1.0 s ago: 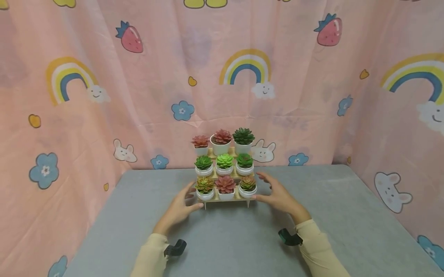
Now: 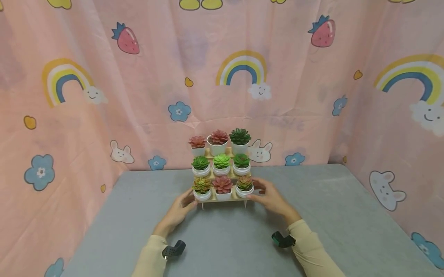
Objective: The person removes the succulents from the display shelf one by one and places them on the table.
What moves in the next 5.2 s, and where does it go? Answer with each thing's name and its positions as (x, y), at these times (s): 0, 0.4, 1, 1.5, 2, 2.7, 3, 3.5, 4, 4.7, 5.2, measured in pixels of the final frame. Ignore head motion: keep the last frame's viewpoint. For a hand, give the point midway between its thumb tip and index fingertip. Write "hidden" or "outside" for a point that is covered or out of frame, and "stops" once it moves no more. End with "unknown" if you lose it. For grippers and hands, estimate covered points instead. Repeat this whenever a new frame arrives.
small orange-green succulent in round white pot: (244, 187) (244, 188) (249, 189) (260, 184) (269, 180) (271, 186) (271, 188) stops
right hand: (253, 186) (252, 186) (254, 188) (264, 182) (273, 178) (275, 184) (275, 187) (277, 188) (277, 190) (282, 177) (275, 170)

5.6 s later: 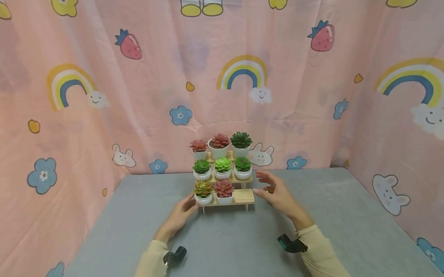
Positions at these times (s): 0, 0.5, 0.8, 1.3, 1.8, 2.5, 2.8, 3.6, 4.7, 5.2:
red succulent in angular white pot: (224, 192) (224, 192) (224, 192) (224, 192) (223, 193) (235, 188) (245, 185) (274, 179) (300, 183) (297, 187)
right hand: (260, 180) (244, 189) (239, 191) (235, 191) (234, 193) (245, 187) (256, 184) (285, 177) (307, 185) (305, 191)

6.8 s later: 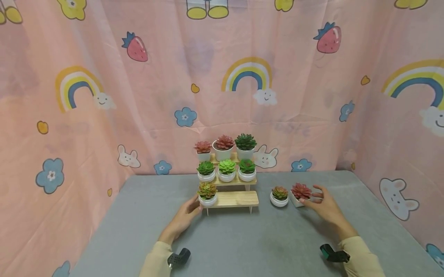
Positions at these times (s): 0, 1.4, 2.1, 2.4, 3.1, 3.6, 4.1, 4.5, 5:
right hand: (313, 190) (291, 187) (263, 191) (248, 194) (226, 193) (216, 193) stops

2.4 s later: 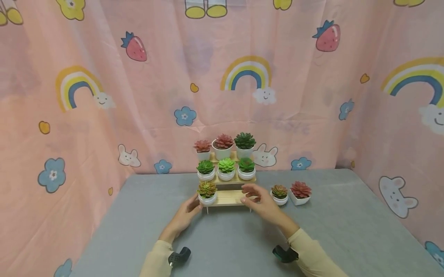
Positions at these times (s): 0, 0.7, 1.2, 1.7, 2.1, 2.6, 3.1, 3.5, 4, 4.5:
yellow-green succulent in round white pot: (207, 193) (207, 193) (207, 193) (208, 193) (208, 193) (210, 195) (220, 197) (234, 197) (246, 197) (256, 197)
right hand: (247, 192) (225, 191) (216, 191) (214, 191) (214, 192) (216, 193) (227, 195) (240, 195) (252, 196) (261, 195)

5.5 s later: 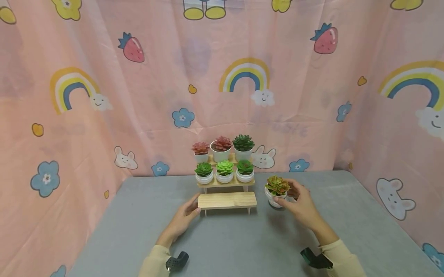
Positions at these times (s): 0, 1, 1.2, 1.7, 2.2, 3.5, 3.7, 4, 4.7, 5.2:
yellow-green succulent in round white pot: (277, 191) (298, 182) (300, 181) (306, 181) (313, 180) (324, 183) (324, 184) (324, 187) (323, 193) (322, 194)
right hand: (282, 187) (303, 179) (306, 178) (312, 177) (318, 176) (329, 180) (328, 182) (328, 185) (328, 192) (327, 192)

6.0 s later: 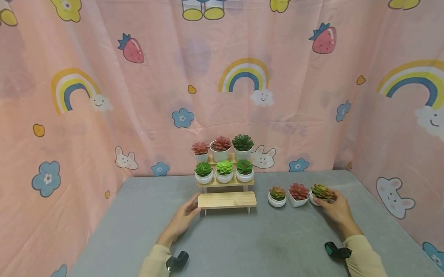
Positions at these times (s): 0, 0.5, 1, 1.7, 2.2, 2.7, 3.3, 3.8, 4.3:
green succulent in round white pot: (244, 171) (244, 171) (244, 171) (244, 171) (244, 171) (244, 171) (244, 171) (251, 173) (262, 178)
right hand: (326, 192) (326, 193) (331, 186) (316, 175) (274, 174) (252, 169) (250, 168) (256, 170) (266, 174)

